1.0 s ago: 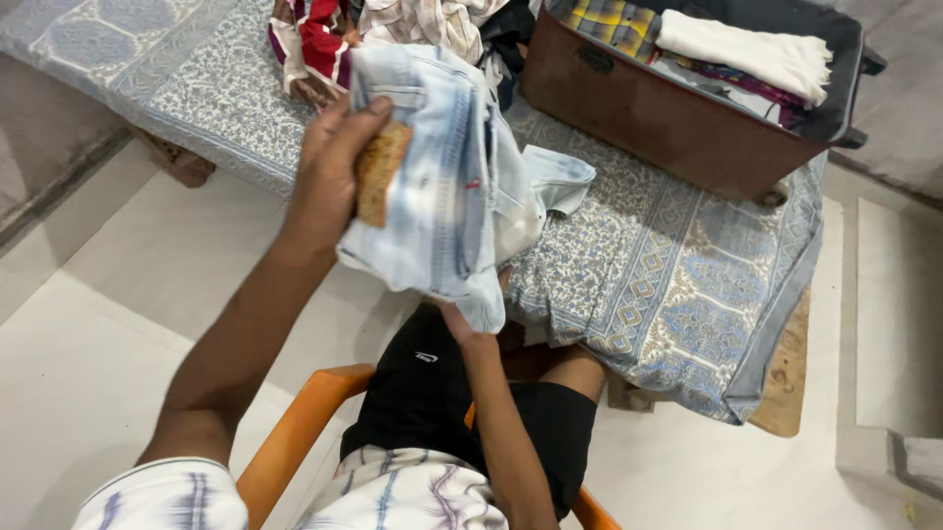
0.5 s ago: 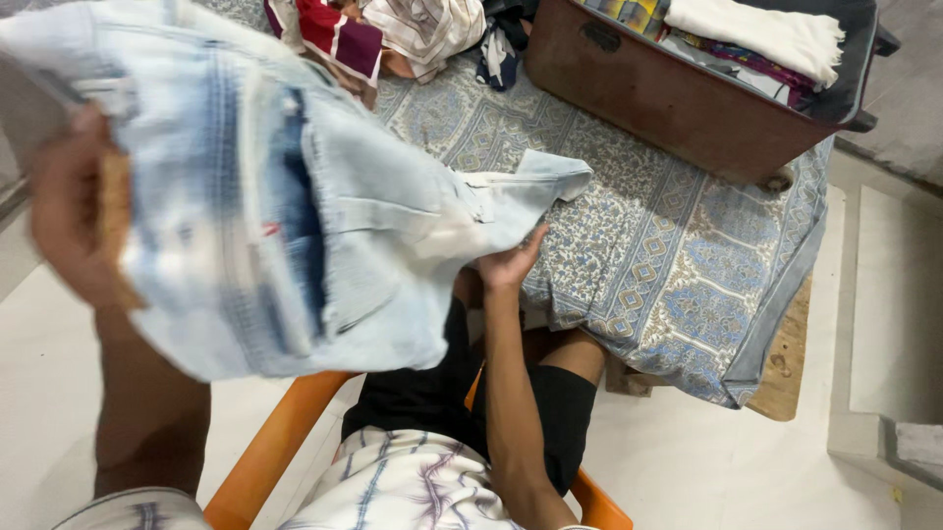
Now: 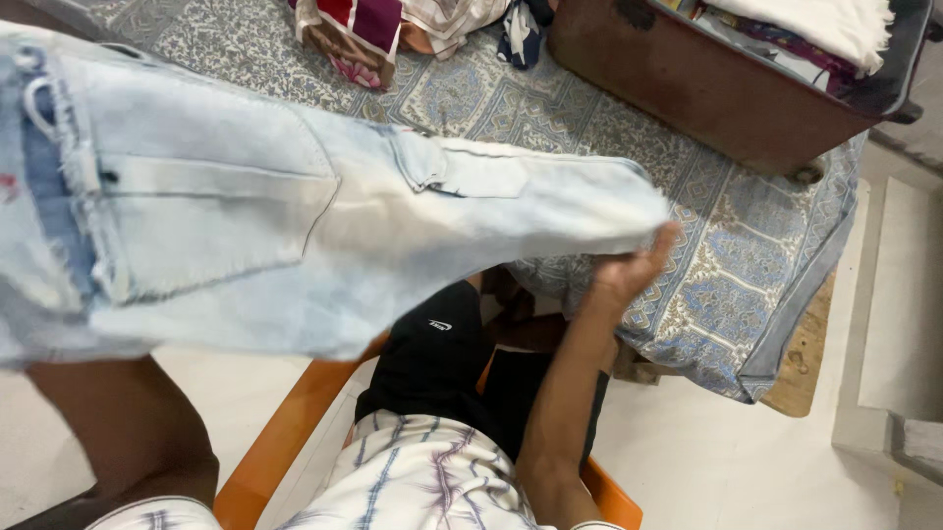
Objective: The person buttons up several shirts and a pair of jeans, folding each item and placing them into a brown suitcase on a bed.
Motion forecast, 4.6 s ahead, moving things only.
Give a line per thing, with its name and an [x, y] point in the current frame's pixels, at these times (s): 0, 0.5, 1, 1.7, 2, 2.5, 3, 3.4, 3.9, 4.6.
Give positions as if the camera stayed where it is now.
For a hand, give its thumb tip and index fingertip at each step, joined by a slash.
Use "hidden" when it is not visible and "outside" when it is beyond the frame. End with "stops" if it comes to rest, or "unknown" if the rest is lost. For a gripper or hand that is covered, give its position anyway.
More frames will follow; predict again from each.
light blue jeans: [324, 213] [372, 247] [510, 189] [543, 233] [552, 234] [545, 231] [526, 234] [517, 236] [509, 243] [499, 241]
left hand: [224, 96]/[234, 113] [294, 120]/[298, 133] [367, 109]/[367, 122] [386, 157]/[375, 146] [401, 155]/[385, 138] [393, 152]/[383, 143] [333, 215]/[328, 201] [330, 211]/[327, 193] [309, 197]/[303, 175] [281, 199]/[269, 176]
right hand: [666, 230]/[663, 220] [790, 310]/[835, 305] [869, 301]/[917, 293] [750, 315]/[768, 317] [706, 284]/[742, 284] [681, 251]/[677, 242] [707, 325]/[704, 322] [624, 339]/[650, 324] [587, 288]/[602, 272] [603, 270]/[609, 262]

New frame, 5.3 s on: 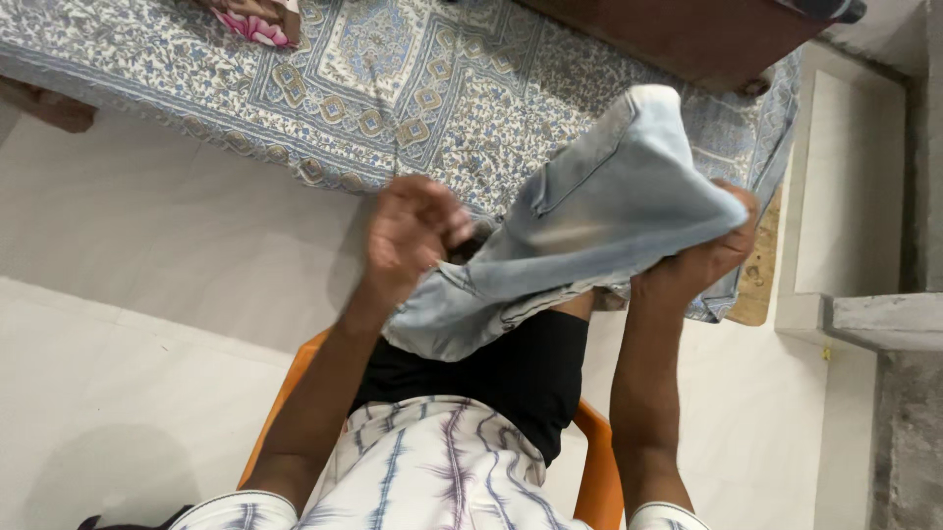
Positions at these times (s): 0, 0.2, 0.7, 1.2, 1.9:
light blue jeans: [589, 228] [638, 208] [665, 220] [667, 227] [504, 277]
left hand: [446, 267]/[437, 189] [542, 338]/[522, 198] [566, 271]/[492, 182] [571, 283]/[553, 241] [497, 207]/[502, 221]
right hand: [722, 200]/[702, 204] [779, 201]/[752, 196] [817, 238]/[798, 209] [807, 222]/[795, 181] [540, 273]/[519, 261]

